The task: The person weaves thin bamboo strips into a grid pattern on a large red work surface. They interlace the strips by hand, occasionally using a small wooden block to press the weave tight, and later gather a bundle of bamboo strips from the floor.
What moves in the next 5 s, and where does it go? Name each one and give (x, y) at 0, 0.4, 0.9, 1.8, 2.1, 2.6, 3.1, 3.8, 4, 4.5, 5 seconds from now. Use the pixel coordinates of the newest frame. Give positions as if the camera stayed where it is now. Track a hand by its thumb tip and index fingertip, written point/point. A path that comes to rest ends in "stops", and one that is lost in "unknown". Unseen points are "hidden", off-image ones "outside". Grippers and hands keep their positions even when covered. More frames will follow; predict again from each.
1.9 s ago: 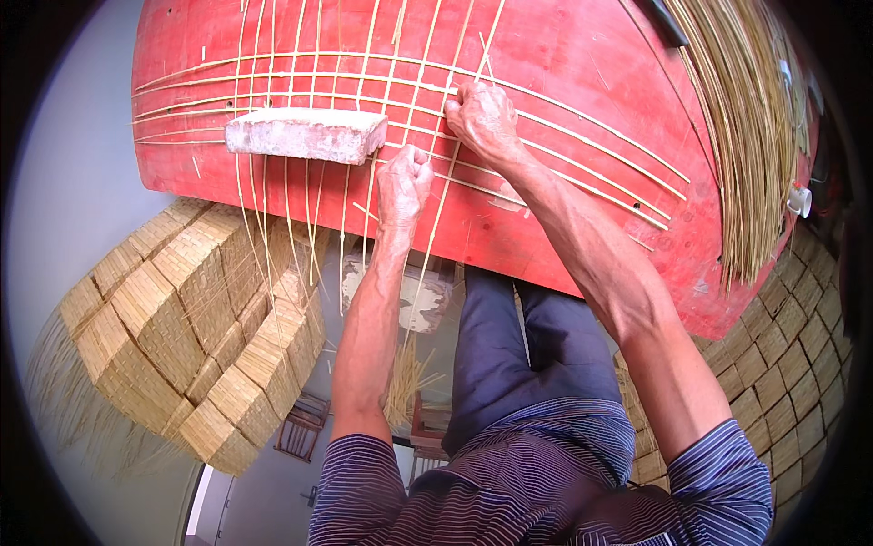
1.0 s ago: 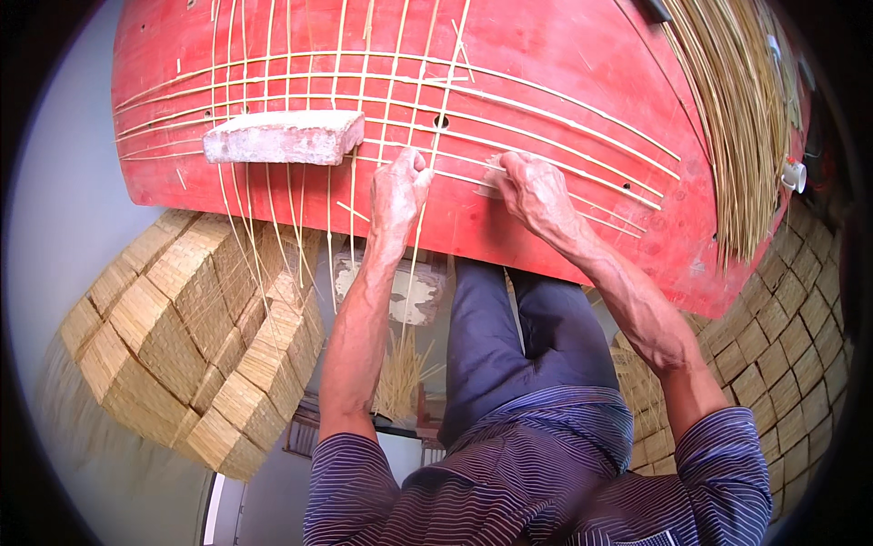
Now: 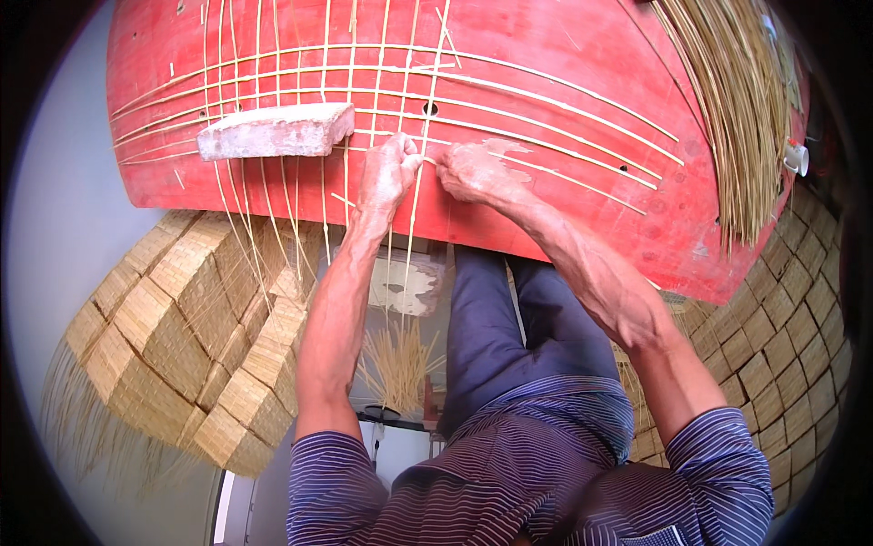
woven grid of thin bamboo strips: (374, 105) (375, 106) (374, 106) (374, 108) (363, 106) (361, 106) (362, 107) (363, 105) (364, 103) (364, 101) (349, 96)
left hand: (416, 158)/(410, 161) (420, 151)/(410, 158) (422, 137)/(406, 154) (419, 140)/(409, 157) (426, 118)/(414, 132) (425, 113)/(414, 124) (421, 112)/(414, 122) (427, 101)/(415, 123) (424, 102)/(416, 126) (423, 101)/(414, 123) (429, 74)/(415, 82)
right hand: (442, 172)/(450, 178) (449, 172)/(453, 175) (465, 154)/(476, 151) (440, 140)/(448, 143) (466, 124)/(471, 123) (459, 127)/(462, 128) (435, 127)/(448, 136) (462, 107)/(472, 107) (442, 108)/(457, 110) (431, 112)/(442, 115) (474, 82)/(472, 79)

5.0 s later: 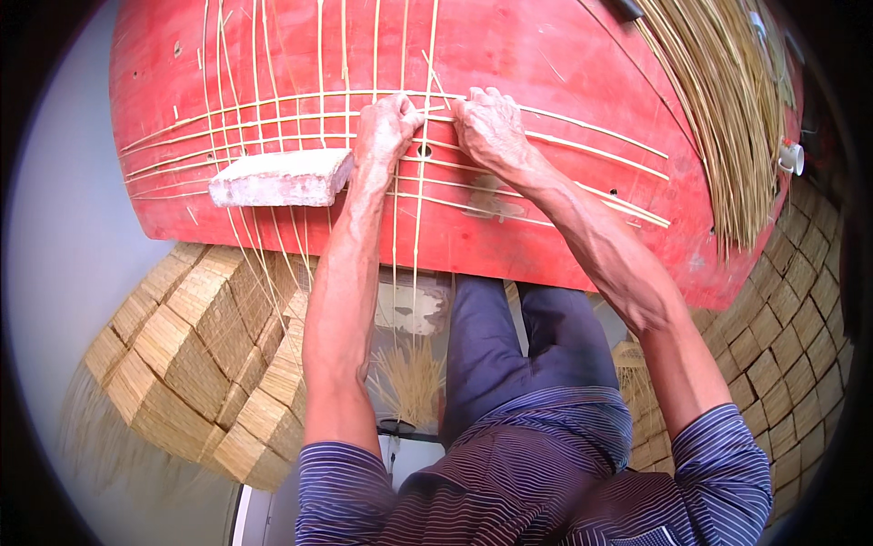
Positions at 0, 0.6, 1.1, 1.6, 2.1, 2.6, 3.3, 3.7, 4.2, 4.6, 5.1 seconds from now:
woven grid of thin bamboo strips: (348, 139) (349, 141) (346, 141) (385, 141) (391, 140) (398, 137) (376, 141) (398, 148) (445, 176) stops
left hand: (422, 113)/(409, 121) (423, 113)/(410, 123) (427, 112)/(412, 127) (411, 104)/(401, 127) (407, 102)/(401, 123) (404, 97)/(398, 122) (398, 75)/(380, 98) (434, 104)/(401, 100) (657, 267)/(652, 257) (663, 253)/(656, 236) (654, 253)/(665, 233)
right hand: (465, 119)/(463, 116) (445, 120)/(452, 121) (460, 109)/(467, 113) (459, 112)/(460, 101) (421, 108)/(424, 106) (448, 106)/(450, 106) (447, 314)/(455, 314) (524, 331)/(526, 336) (577, 319)/(579, 320) (591, 306)/(597, 307) (592, 292)/(598, 291)

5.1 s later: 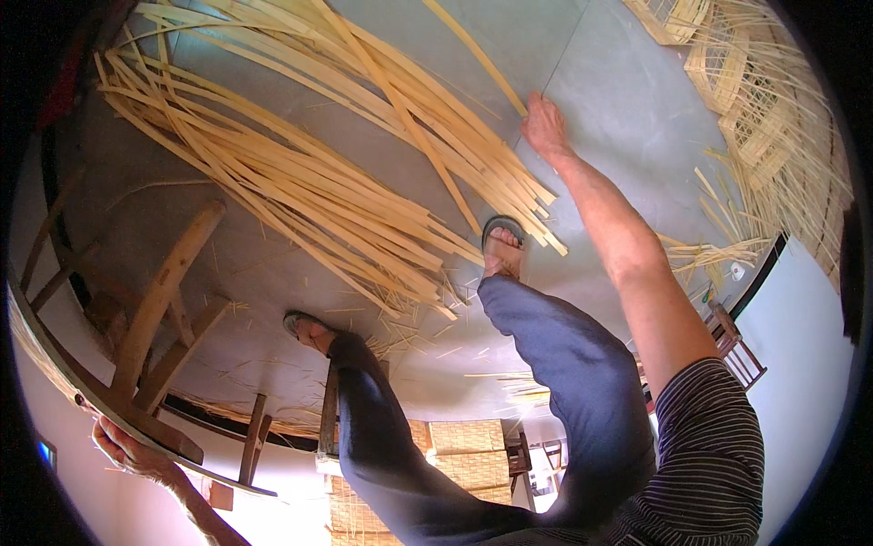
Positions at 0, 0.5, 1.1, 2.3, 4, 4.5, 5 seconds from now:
wide flat bamboo strip: (457, 30) (386, 56) (389, 45) (420, 8) hidden hidden hidden
wide flat bamboo strip: hidden hidden hidden (416, 23) (787, 351) hidden hidden
wide flat bamboo strip: hidden hidden hidden (405, 22) (793, 439) hidden hidden
left hand: (116, 421)/(99, 411) (111, 419)/(101, 412) (110, 425)/(105, 413) (111, 426)/(105, 413) (812, 409)/(821, 321) unknown
right hand: (526, 120)/(529, 105) (440, 138)/(439, 133) (462, 138)/(464, 126) (510, 97)/(516, 82) (649, 478)/(651, 470) (530, 538)/(534, 521) (103, 492)/(92, 479)

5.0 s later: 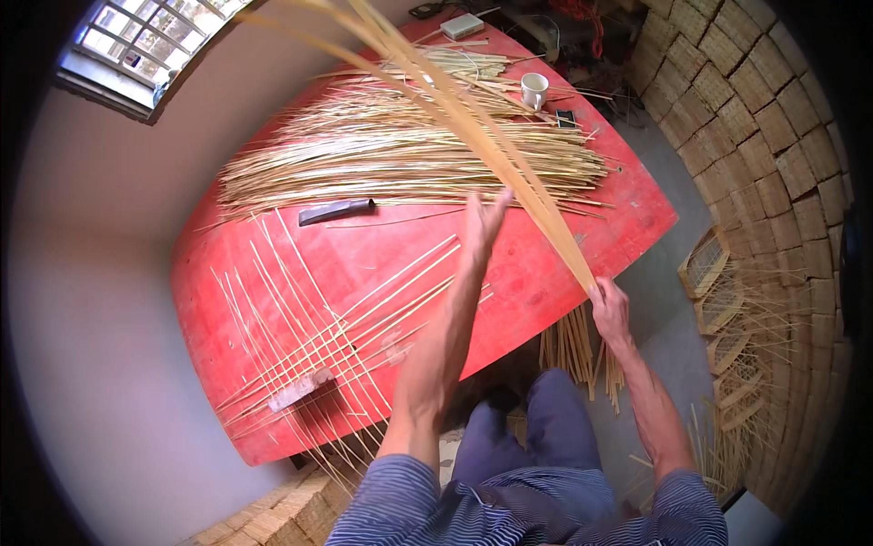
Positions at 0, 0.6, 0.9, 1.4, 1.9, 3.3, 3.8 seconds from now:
wide flat bamboo strip: (477, 116) (484, 148) (493, 152) (546, 157) stops
wide flat bamboo strip: (475, 119) (481, 150) (488, 155) (525, 169) (516, 160) (522, 158) (506, 159)
wide flat bamboo strip: (467, 126) (460, 175) (460, 175) (460, 175) (460, 175) (460, 175) (467, 178)
wide flat bamboo strip: (461, 130) (465, 198) (465, 198) (465, 198) (472, 195) (481, 201) (474, 198)
left hand: (512, 194)/(499, 203) (522, 267)/(512, 269) (512, 244)/(505, 248) (503, 242)/(499, 245) (501, 227)/(497, 237) (493, 223)/(493, 227) (494, 225)/(494, 230)
right hand: (593, 288)/(598, 282) (575, 230)/(581, 221) (577, 226)/(582, 229) (604, 197)/(611, 191) (577, 219)/(583, 227) (596, 225)/(598, 225) (551, 245)/(553, 235)

